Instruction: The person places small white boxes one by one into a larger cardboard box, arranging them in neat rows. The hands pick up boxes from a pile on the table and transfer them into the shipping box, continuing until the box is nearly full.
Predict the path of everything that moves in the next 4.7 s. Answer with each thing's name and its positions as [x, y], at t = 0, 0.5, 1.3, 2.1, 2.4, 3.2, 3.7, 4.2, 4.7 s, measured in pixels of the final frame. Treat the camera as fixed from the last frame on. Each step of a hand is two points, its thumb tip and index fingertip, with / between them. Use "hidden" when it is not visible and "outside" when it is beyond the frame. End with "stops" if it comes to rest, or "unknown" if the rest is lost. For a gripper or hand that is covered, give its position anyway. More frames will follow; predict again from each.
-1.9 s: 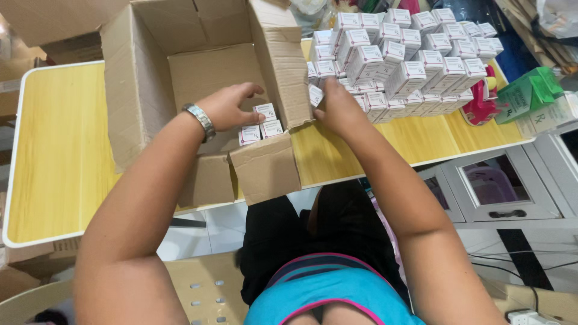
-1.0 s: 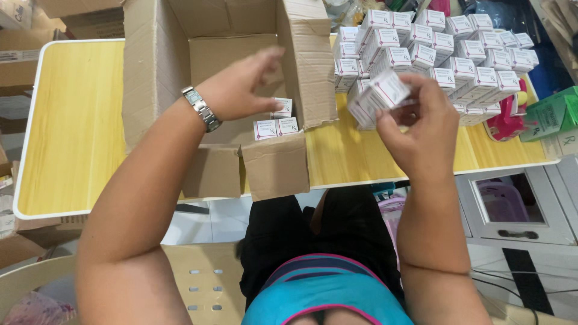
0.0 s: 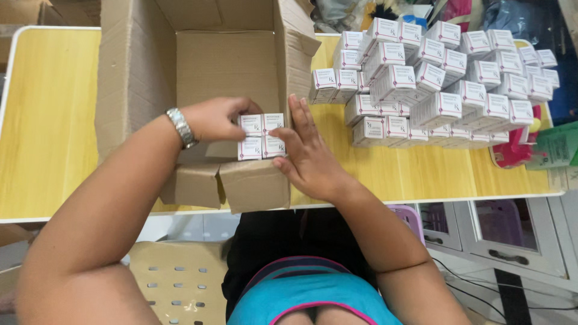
large open cardboard box: [221, 86] [210, 80] [197, 76] [189, 64] stops
small white medicine box: [251, 125] [244, 137] [241, 126] stops
small white medicine box: hidden hidden hidden outside [204, 111] [222, 138] hidden hidden hidden
small white medicine box: hidden hidden hidden hidden hidden [354, 51] [215, 69] [190, 131] [203, 145]
left hand: [247, 137]/[261, 113] [246, 164]/[264, 116] [271, 152]/[251, 100] [233, 110]/[185, 43] [203, 134]/[193, 80] [224, 154]/[214, 119] [211, 130]/[187, 56] [184, 155]/[189, 115] [195, 160]/[206, 129]
right hand: [275, 159]/[275, 133] [265, 171]/[276, 151] [335, 58]/[336, 22] [269, 15]/outside [216, 93]/[221, 38] [355, 65]/[361, 38] [227, 90]/[234, 49] [229, 133]/[215, 123] [219, 135]/[205, 119]

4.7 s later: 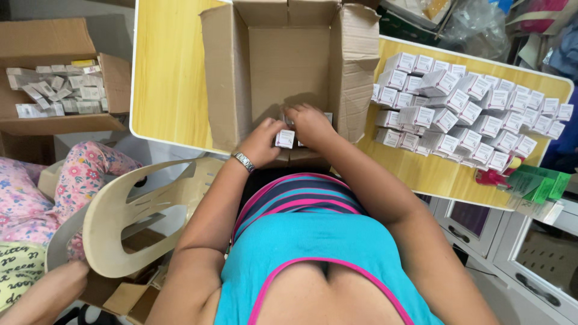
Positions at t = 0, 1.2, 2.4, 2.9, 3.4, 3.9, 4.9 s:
small white medicine box: [439, 83] [437, 84] [282, 120] [280, 119] [278, 117] stops
small white medicine box: [416, 116] [416, 116] [415, 115] [306, 130] [270, 134] [277, 132] [276, 135]
left hand: [278, 146]/[288, 127] [291, 141]/[283, 104] [272, 122]/[280, 111] [301, 145]/[306, 102] [272, 135]/[269, 118] [269, 140]/[279, 119] [278, 134]/[273, 94]
right hand: [294, 127]/[285, 110] [438, 97]/[449, 69] [420, 126]/[425, 110] [311, 141]/[317, 112] [308, 140]/[308, 115] [365, 123]/[371, 107] [439, 156]/[458, 140]

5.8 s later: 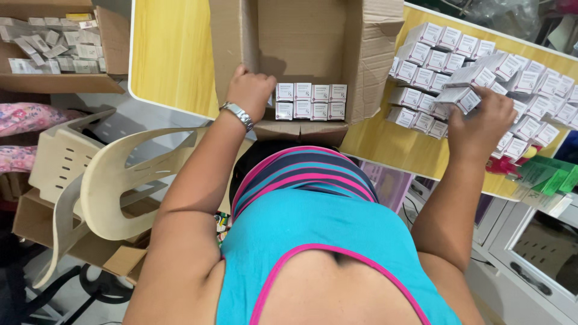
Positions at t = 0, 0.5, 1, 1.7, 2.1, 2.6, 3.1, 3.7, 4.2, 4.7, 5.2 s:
small white medicine box: [459, 99] [457, 98] [448, 107] [259, 110] hidden hidden hidden hidden hidden hidden hidden
small white medicine box: hidden hidden hidden [406, 52] [406, 52] [416, 51] [428, 39] [333, 82] [342, 82] stops
small white medicine box: hidden hidden hidden hidden hidden hidden [405, 72] [405, 72] [409, 74] [409, 78] [341, 65]
left hand: [262, 89]/[269, 89] [273, 94]/[287, 73] [303, 110]/[303, 73] [259, 118]/[269, 96] [266, 105]/[275, 105] [302, 106]/[304, 72] [309, 104]/[303, 91] [320, 109]/[323, 66] [326, 111]/[335, 70] [324, 106]/[330, 68] [336, 84]/[345, 46]
right hand: [452, 113]/[474, 95] [452, 114]/[471, 99] [439, 118]/[463, 103] [339, 123]/[347, 90] [349, 128]/[357, 101] [394, 89]/[401, 56] [422, 53]/[445, 33] [342, 87]/[338, 69] [404, 81]/[408, 63] [410, 88]/[419, 70] [361, 80]/[385, 50]

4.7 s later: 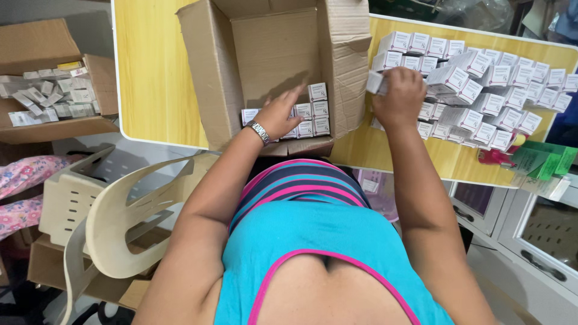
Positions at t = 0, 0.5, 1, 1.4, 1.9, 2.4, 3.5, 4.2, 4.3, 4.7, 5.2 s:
small white medicine box: [377, 83] [305, 82] [298, 97] stops
small white medicine box: hidden hidden [383, 127] [392, 129] [300, 111] [276, 98] stops
small white medicine box: hidden hidden [382, 108] [382, 108] [382, 108] [374, 104] [259, 97] [260, 100] stops
small white medicine box: hidden hidden [382, 62] [382, 62] [382, 62] [382, 62] [379, 69] [383, 76] [326, 84] [252, 93] [247, 102]
left hand: [302, 119]/[302, 83] [307, 98]/[308, 63] [308, 108]/[300, 89] [307, 116]/[300, 71] [303, 117]/[311, 83] [273, 106]/[279, 86] [256, 106]/[264, 83] [295, 110]/[277, 54] [301, 117]/[294, 63] [242, 93]/[257, 85] [243, 97]/[253, 87]
right hand: [382, 91]/[386, 74] [326, 93]/[342, 63] [386, 136]/[393, 122] [393, 135]/[405, 123] [302, 119]/[307, 88] [370, 116]/[381, 94] [374, 81]/[389, 62] [380, 84]/[398, 61] [328, 96]/[339, 68] [305, 108]/[310, 71] [342, 114]/[347, 92]

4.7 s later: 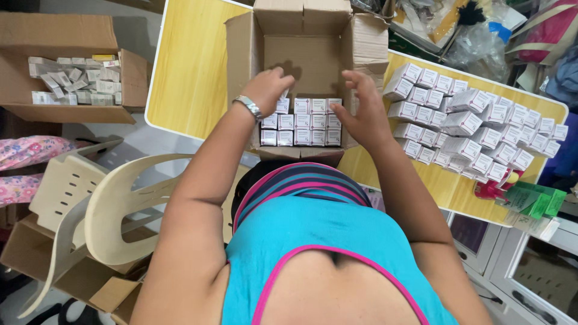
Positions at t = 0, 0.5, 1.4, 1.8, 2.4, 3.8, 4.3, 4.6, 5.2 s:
small white medicine box: [282, 94] [273, 104] [275, 111] stops
small white medicine box: [402, 110] [398, 112] [394, 115] [401, 93] [327, 82] [333, 96] stops
small white medicine box: hidden hidden hidden hidden [409, 130] [324, 96] [320, 97] stops
small white medicine box: hidden hidden hidden hidden [402, 146] [404, 149] [405, 142] [368, 121] [309, 98]
left hand: [272, 93]/[287, 89] [270, 100]/[281, 93] [295, 121]/[315, 90] [343, 121]/[352, 75] [328, 88]/[328, 70] [326, 107]/[325, 83] [345, 116]/[348, 72] [359, 132]/[381, 103] [315, 110]/[309, 91]
right hand: [332, 107]/[343, 74] [363, 120]/[371, 100] [397, 119]/[402, 109] [389, 106]/[407, 91] [411, 138]/[420, 120] [413, 156]/[412, 141] [409, 152]/[415, 136] [360, 132]/[381, 111] [394, 108]/[395, 93]

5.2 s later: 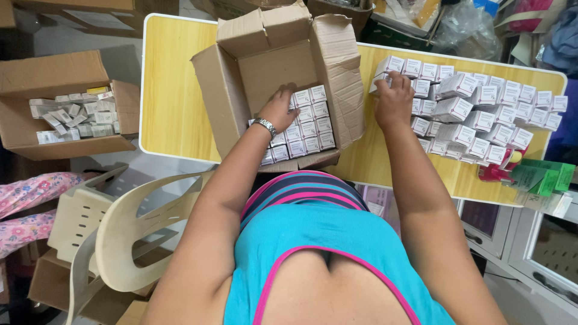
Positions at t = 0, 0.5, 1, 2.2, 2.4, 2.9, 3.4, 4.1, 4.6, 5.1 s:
small white medicine box: [291, 101] [285, 103] [279, 104] stops
small white medicine box: [379, 84] [384, 78] [262, 91] [262, 107] stops
small white medicine box: hidden hidden [390, 88] [277, 91] [253, 106] hidden hidden hidden hidden [242, 114]
small white medicine box: [391, 65] [391, 65] [391, 65] [384, 68] [383, 68] [387, 57] [282, 91] [258, 94] [239, 100] [239, 100]
small white medicine box: hidden hidden hidden [390, 112] [390, 112] [390, 112] [390, 112] [387, 107] [344, 101] [242, 76]
left hand: [298, 112]/[290, 94] [325, 111]/[318, 69] [257, 103]/[262, 81] [270, 98]/[280, 66] [241, 111]/[253, 95] [263, 110]/[270, 79] [281, 99]/[283, 73] [252, 100]/[254, 84] [272, 105]/[279, 61] [238, 78]/[248, 62]
right hand: [378, 98]/[376, 83] [382, 88]/[396, 68] [387, 91]/[392, 69] [344, 80]/[359, 57] [384, 81]/[397, 42] [388, 69]/[397, 45] [345, 109]/[366, 79] [399, 112]/[401, 98] [345, 109]/[364, 92] [324, 134]/[330, 110]

